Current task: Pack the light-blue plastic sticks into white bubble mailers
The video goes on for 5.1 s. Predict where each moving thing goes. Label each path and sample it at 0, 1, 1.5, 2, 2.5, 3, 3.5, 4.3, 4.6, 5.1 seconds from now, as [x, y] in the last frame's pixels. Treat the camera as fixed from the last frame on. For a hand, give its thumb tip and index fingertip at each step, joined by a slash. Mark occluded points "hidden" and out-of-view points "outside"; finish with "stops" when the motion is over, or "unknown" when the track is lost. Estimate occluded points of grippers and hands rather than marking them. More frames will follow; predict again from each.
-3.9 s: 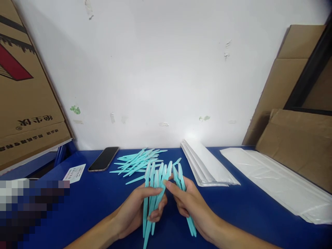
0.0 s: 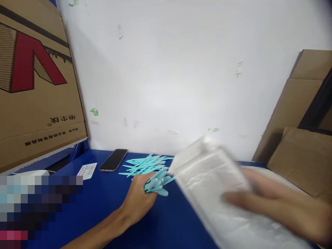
bunch of light-blue plastic sticks: [157, 183] [160, 192] [161, 199] [162, 197] [162, 196] [164, 195] [165, 195] [162, 201] [162, 206] [163, 205]
white bubble mailer: hidden [196, 227] [198, 230] [195, 229] [195, 228] [199, 229] [200, 231] [198, 232] [194, 234] [188, 234]
left hand: [155, 187]/[155, 195] [154, 180]/[154, 184] [160, 185]/[153, 190] [160, 183]/[154, 191] [162, 185]/[155, 190] [160, 183]/[156, 185] [159, 185]/[157, 185] [161, 188]/[155, 193] [164, 192]/[157, 198] [155, 192]/[172, 182]

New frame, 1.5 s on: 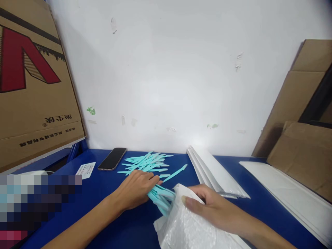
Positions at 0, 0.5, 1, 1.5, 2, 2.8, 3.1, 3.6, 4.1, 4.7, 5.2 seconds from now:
bunch of light-blue plastic sticks: [160, 197] [160, 195] [161, 194] [162, 193] [163, 192] [161, 199] [161, 204] [162, 203] [165, 220] [165, 212] [173, 183]
white bubble mailer: [196, 227] [193, 226] [192, 225] [196, 226] [198, 228] [196, 229] [192, 231] [185, 231] [175, 238] [174, 236] [188, 224]
left hand: [158, 183]/[152, 188] [159, 181]/[152, 189] [160, 183]/[153, 188] [158, 181]/[154, 183] [157, 182]/[156, 183] [160, 186]/[153, 191] [162, 190]/[155, 196] [153, 190]/[170, 179] [163, 200]/[180, 190] [159, 189]/[168, 187] [153, 171]/[163, 156]
right hand: [183, 200]/[189, 214] [183, 209]/[183, 213] [183, 208]/[184, 213] [182, 205]/[183, 211] [182, 205]/[186, 212] [183, 205]/[191, 214] [181, 211]/[188, 218] [178, 208]/[181, 221] [176, 248]/[168, 232] outside/[163, 223] [181, 213]/[171, 186]

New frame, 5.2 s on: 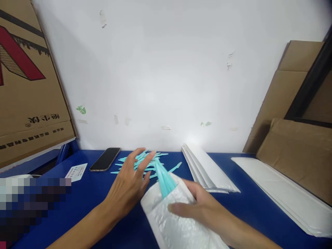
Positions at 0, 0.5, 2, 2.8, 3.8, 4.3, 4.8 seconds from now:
bunch of light-blue plastic sticks: [165, 182] [235, 130] hidden hidden hidden hidden hidden
white bubble mailer: [179, 221] [212, 175] [171, 204] [165, 201] [169, 215] [166, 212] [162, 216]
left hand: [146, 170]/[155, 155] [151, 176]/[158, 158] [167, 199]/[165, 190] [177, 205]/[180, 187] [167, 186]/[163, 189] [161, 178]/[159, 173] [157, 177]/[156, 176]
right hand: [173, 211]/[164, 185] [216, 156]/[217, 141] [177, 188]/[170, 185] [171, 195]/[171, 201] [178, 180]/[177, 182] [182, 175]/[175, 170] [180, 183]/[171, 177]

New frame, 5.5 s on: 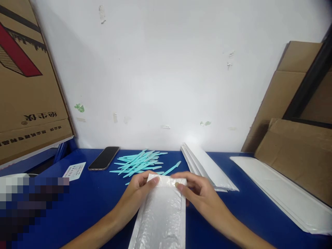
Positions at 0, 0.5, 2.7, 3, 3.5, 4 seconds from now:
white bubble mailer: [161, 216] [161, 216] hidden [215, 169] [210, 167] [210, 168]
left hand: [161, 176]/[161, 185] [159, 176]/[160, 184] [167, 190]/[170, 201] [166, 189]/[171, 205] [167, 189]/[171, 208] [168, 191]/[172, 210]

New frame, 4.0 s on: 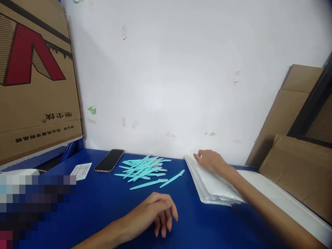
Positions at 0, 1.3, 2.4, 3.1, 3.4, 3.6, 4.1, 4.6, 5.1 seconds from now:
bunch of light-blue plastic sticks: [144, 167] [144, 167] [147, 166] [147, 166] [147, 166] [145, 162] [161, 166] [178, 191] [172, 187]
single light-blue plastic stick: hidden hidden hidden hidden hidden hidden [178, 167] [190, 199] [189, 188]
left hand: [175, 198]/[177, 219] [155, 185]/[156, 183] [141, 172]/[142, 170] [133, 171]/[140, 170] [129, 170]/[140, 163] [128, 166]/[141, 158] [161, 172]/[160, 176] [177, 200]/[176, 211] [169, 193]/[168, 201]
right hand: [195, 159]/[198, 156] [225, 146]/[224, 146] outside [188, 244]/[180, 243] [185, 238]/[180, 241] [185, 234]/[180, 238] [182, 197]/[174, 181] [186, 190]/[178, 195] [187, 189]/[178, 196]

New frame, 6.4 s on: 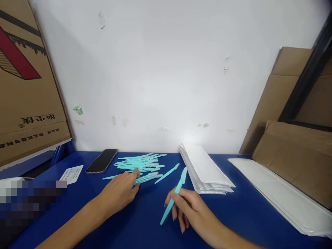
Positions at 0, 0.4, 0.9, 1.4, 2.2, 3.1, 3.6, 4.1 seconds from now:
bunch of light-blue plastic sticks: [141, 176] [143, 177] [156, 180] [165, 192] [161, 191] [162, 183] [158, 184] [160, 185]
single light-blue plastic stick: [174, 196] [175, 196] [173, 196] [167, 207] [159, 222] hidden hidden hidden
left hand: [137, 183]/[139, 178] [138, 182]/[135, 188] [160, 182]/[156, 196] [169, 195]/[171, 209] [164, 200]/[156, 199] [167, 196]/[172, 198] [164, 196]/[158, 197] [171, 197]/[169, 193]
right hand: [172, 193]/[164, 205] [172, 192]/[164, 205] [171, 195]/[164, 208] [167, 199]/[169, 217] [168, 200]/[169, 214] [168, 203]/[165, 195] [169, 218]/[168, 202] [166, 237]/[165, 216]

